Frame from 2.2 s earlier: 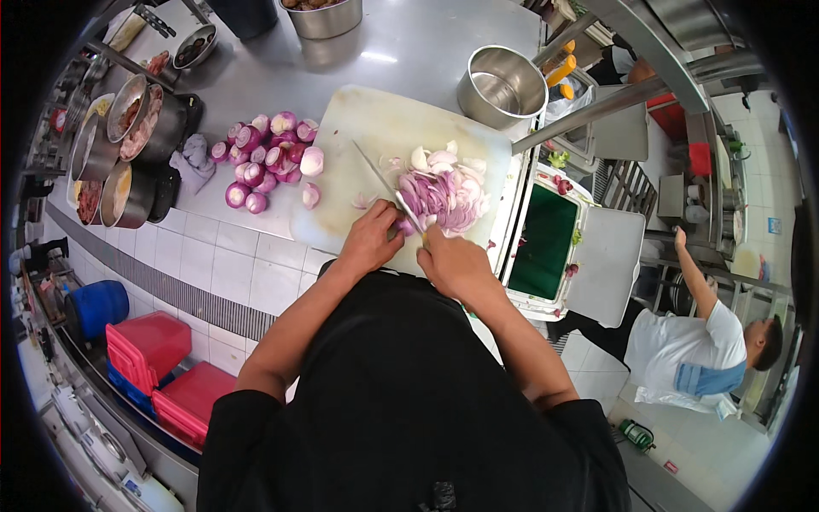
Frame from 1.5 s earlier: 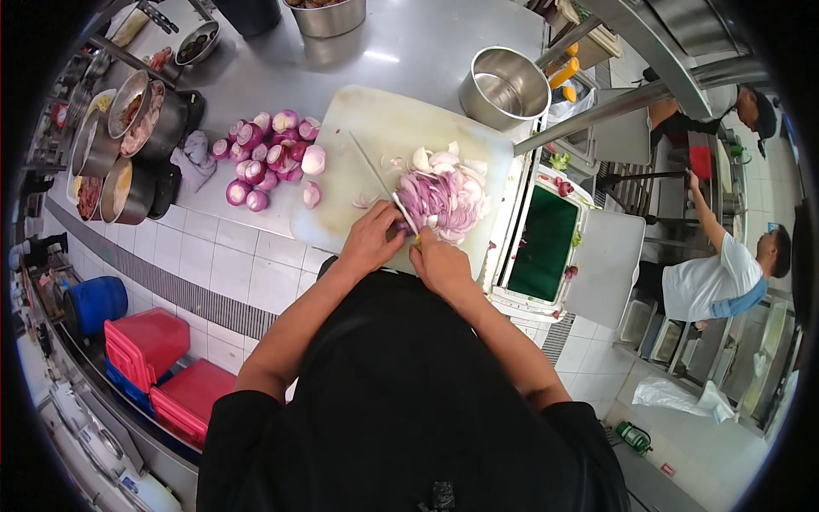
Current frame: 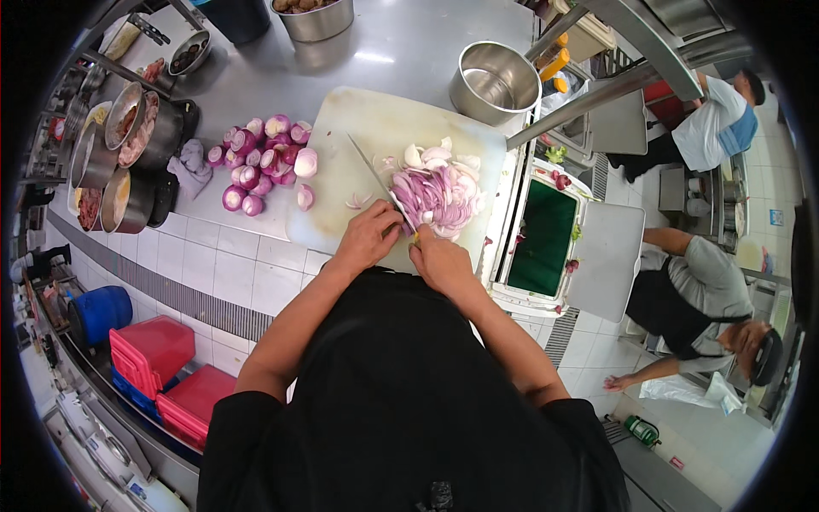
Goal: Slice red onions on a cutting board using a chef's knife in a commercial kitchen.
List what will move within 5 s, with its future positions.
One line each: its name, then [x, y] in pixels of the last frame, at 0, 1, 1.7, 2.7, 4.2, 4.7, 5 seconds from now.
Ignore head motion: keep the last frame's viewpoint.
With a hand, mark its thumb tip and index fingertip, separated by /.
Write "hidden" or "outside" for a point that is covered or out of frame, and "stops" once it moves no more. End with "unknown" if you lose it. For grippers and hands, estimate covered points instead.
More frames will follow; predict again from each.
chef's knife with yellow handle: [388, 191] [397, 202] [384, 186] [379, 184] [385, 189] [380, 186] [379, 213]
pale purple onion half: [305, 197] [336, 214] [398, 225] [377, 225] [400, 225] hidden hidden
white and purple onion half: [306, 163] [306, 163] [306, 163] [306, 163] [306, 163] [303, 161] [340, 199]
left hand: [399, 230]/[401, 221] [338, 218]/[331, 206] [395, 236]/[396, 219] [382, 234]/[378, 222] [394, 230]/[396, 221] [317, 176]/[313, 155] [338, 202]/[333, 185]
right hand: [416, 249]/[426, 239] [423, 251]/[434, 242] [415, 246]/[428, 236] [408, 234]/[418, 219] [414, 252]/[425, 242] [409, 244]/[420, 229] [412, 262]/[422, 248]

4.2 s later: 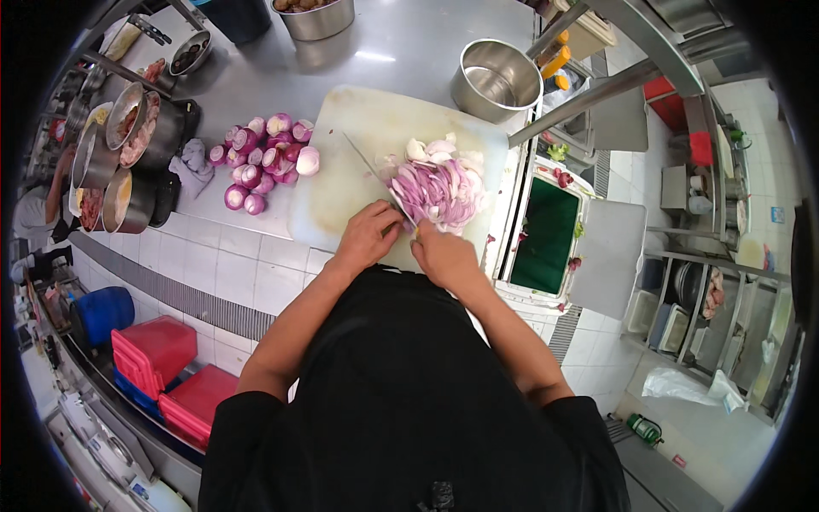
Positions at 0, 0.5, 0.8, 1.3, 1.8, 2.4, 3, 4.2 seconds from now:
chef's knife with yellow handle: [386, 187] [381, 185] [380, 211] [383, 194] [378, 186] [379, 194] [378, 186] [378, 184]
white and purple onion half: [308, 161] [305, 160] [341, 197] [388, 221] [393, 225] [390, 230] [375, 226] [394, 221]
left hand: [396, 228]/[397, 220] [319, 174]/[314, 154] [340, 201]/[334, 184] [386, 233]/[388, 213] [392, 236]/[394, 217] [389, 240]/[388, 223] [374, 226]/[369, 215] [390, 229]/[391, 216]

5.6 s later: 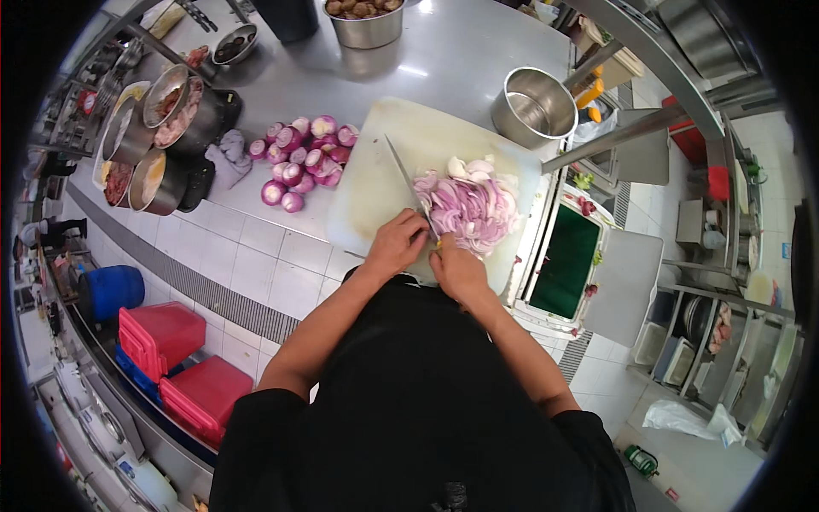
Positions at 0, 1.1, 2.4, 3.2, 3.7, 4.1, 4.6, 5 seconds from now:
chef's knife with yellow handle: [413, 192] [421, 224] [436, 251] [440, 251] [416, 232] [407, 223] [423, 219] [422, 220]
peeled red onion: hidden hidden [398, 224] [398, 219] [404, 215] [405, 212] [395, 233] [423, 241]
red onion half: hidden hidden hidden hidden [393, 222] [362, 190] stops
left hand: [425, 234]/[426, 227] [322, 184]/[327, 157] [405, 234]/[395, 217] [402, 233]/[395, 210] [402, 232]/[392, 214] [374, 197]/[362, 181] [398, 242]/[392, 218] [419, 252]/[422, 230]
right hand: [434, 256]/[447, 247] [450, 280]/[459, 266] [470, 301]/[481, 290] [476, 302]/[487, 291] [449, 287]/[459, 276] [435, 275]/[444, 262] [446, 273]/[457, 262] [451, 276]/[462, 264]

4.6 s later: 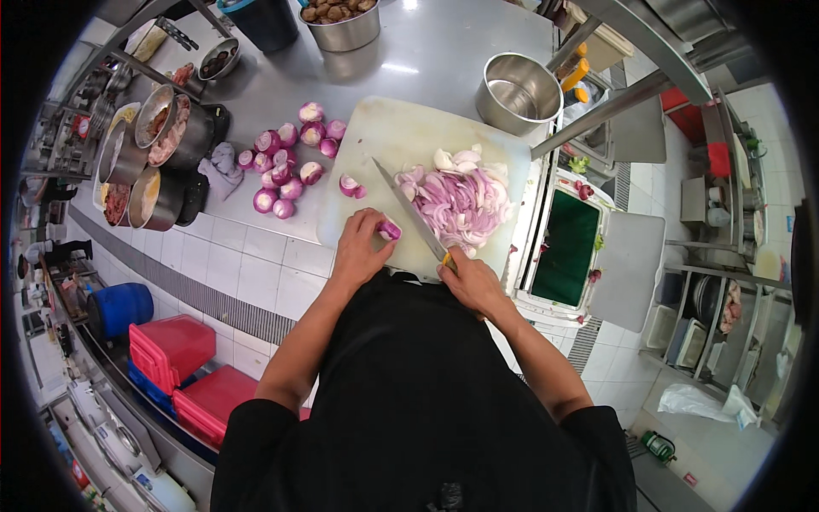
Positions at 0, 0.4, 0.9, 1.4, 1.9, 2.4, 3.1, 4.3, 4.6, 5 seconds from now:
chef's knife with yellow handle: [415, 215] [413, 216] [407, 205] [403, 205] [409, 213] [401, 197] [407, 208] [406, 203] [405, 192] [400, 220]
peeled red onion: [388, 230] [417, 237] [418, 236] [417, 238] [416, 237] [418, 235] [417, 237] [419, 237] hidden hidden
left hand: [392, 240]/[383, 216] [413, 248]/[414, 226] [417, 246]/[416, 228] [416, 248]/[414, 232] [414, 244]/[414, 228] [417, 244]/[416, 228] [415, 242]/[416, 229] [415, 239]/[416, 227] [391, 220]/[384, 206] [351, 183]/[338, 167]
right hand: [441, 268]/[452, 256] [445, 271]/[457, 257] [436, 263]/[448, 252] [432, 262]/[443, 249] [438, 273]/[450, 259] [427, 261]/[441, 254] [436, 265]/[448, 251] [434, 261]/[447, 250] [429, 250]/[441, 235] [427, 273]/[437, 264]

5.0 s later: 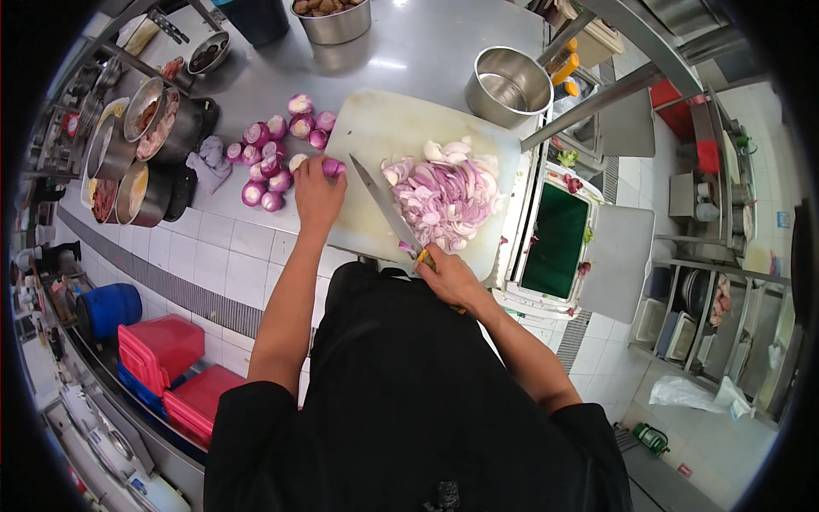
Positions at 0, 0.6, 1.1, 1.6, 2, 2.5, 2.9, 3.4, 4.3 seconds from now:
chef's knife with yellow handle: [390, 211] [393, 201] [388, 192] [390, 191] [386, 194] [388, 200] [386, 198] [377, 183] [447, 153]
red onion half: [333, 168] [402, 230] [403, 230] [405, 229] [401, 229] [399, 229] [396, 229] [399, 226] hidden
left hand: [341, 175]/[328, 158] [400, 243]/[400, 219] [402, 243]/[401, 219] [404, 241]/[401, 219] [399, 241]/[398, 221] [399, 238]/[396, 220] [394, 235]/[396, 221] [397, 231]/[397, 219] [452, 221]/[444, 173]
right hand: [418, 264]/[428, 256] [422, 263]/[436, 252] [418, 249]/[429, 235] [416, 249]/[428, 239] [416, 251]/[428, 237] [417, 259]/[430, 245] [416, 258]/[428, 243] [405, 242]/[419, 228] [465, 215]/[476, 211]

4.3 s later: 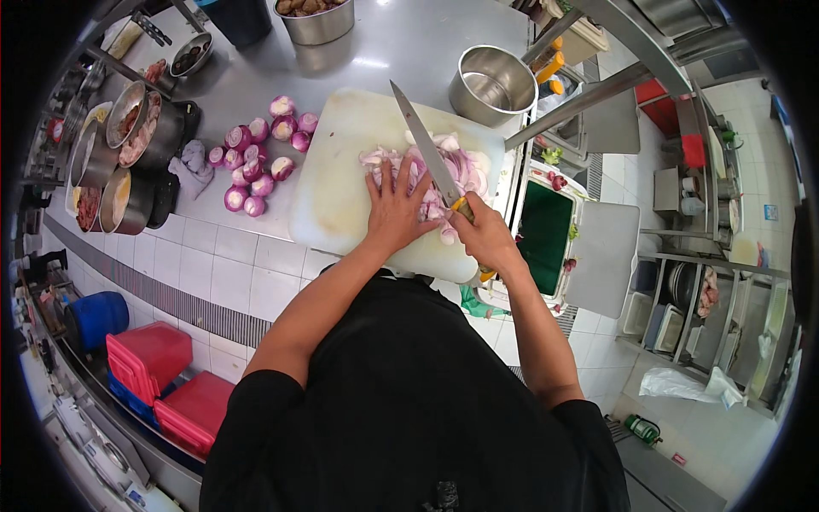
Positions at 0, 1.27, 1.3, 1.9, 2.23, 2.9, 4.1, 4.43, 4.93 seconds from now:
chef's knife with yellow handle: [430, 154] [472, 197] [460, 199] [397, 204] [396, 192] [407, 235] [407, 226] [399, 220] [388, 219]
dark peeled red onion: [284, 128] [284, 128] [284, 128] [289, 118] [356, 208] [357, 207] [360, 199] [360, 224] [388, 229]
left hand: [436, 222]/[428, 173] [262, 126]/[248, 114] [255, 124]/[241, 111] [296, 126]/[287, 111] [352, 210]/[346, 189] [359, 223]/[351, 196] [351, 193]/[341, 176] [360, 235]/[355, 212] [385, 239]/[384, 220]
right hand: [449, 216]/[460, 211] [490, 269]/[495, 249] [481, 267]/[485, 248] [423, 261]/[427, 246] [425, 249]/[433, 235] [450, 287]/[458, 273] [434, 284]/[444, 271] [428, 271]/[436, 256] [421, 267]/[432, 255]

